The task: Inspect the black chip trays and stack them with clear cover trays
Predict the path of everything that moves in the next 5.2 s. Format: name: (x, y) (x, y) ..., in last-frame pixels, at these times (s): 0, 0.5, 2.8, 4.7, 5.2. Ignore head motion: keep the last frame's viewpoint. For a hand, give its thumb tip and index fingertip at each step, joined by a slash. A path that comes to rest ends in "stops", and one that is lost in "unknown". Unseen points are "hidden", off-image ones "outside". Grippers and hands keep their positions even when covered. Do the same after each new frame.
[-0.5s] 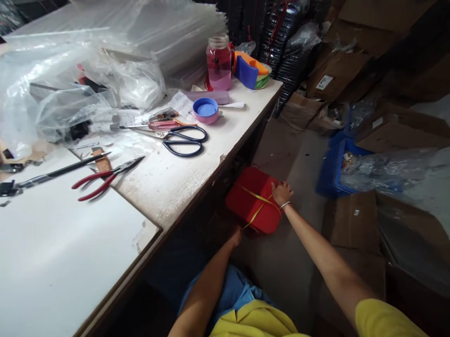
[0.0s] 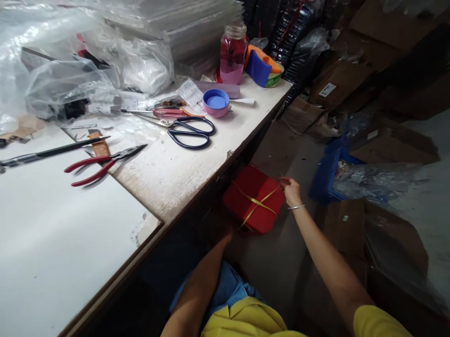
right hand: (277, 179)/(278, 178) (268, 201)/(269, 197) outside unknown

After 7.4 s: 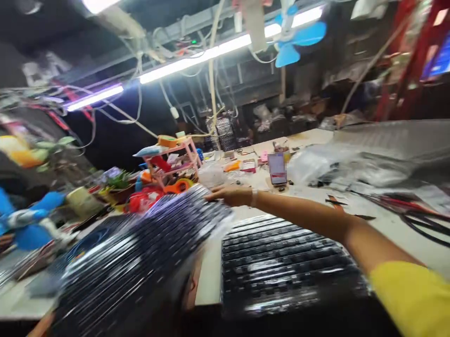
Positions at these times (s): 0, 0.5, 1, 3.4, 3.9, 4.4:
stack of black chip trays: (134, 267) (142, 250) (155, 241) stops
black chip tray: (285, 265) (285, 265) (277, 260) (279, 249) (276, 238) (272, 241)
clear cover tray: (285, 260) (285, 260) (277, 256) (278, 245) (276, 234) (272, 237)
right hand: (206, 198)/(209, 202) (178, 187)/(184, 189) (304, 208)/(300, 207) (341, 232)/(333, 229) (326, 238)/(320, 226) (326, 233)/(318, 223)

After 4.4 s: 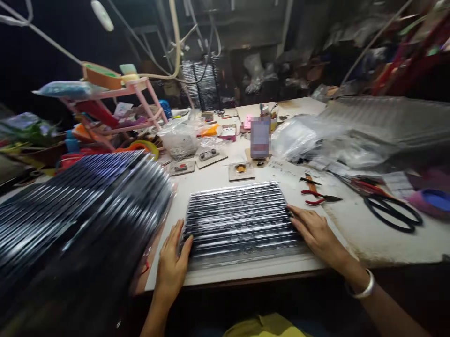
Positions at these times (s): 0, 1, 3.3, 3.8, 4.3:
clear cover tray: (239, 220) (240, 217) (88, 186) stops
right hand: (295, 216)/(288, 205) (285, 218)/(281, 202) (308, 215)/(302, 207) (308, 215)/(302, 207) (316, 229)/(310, 219)

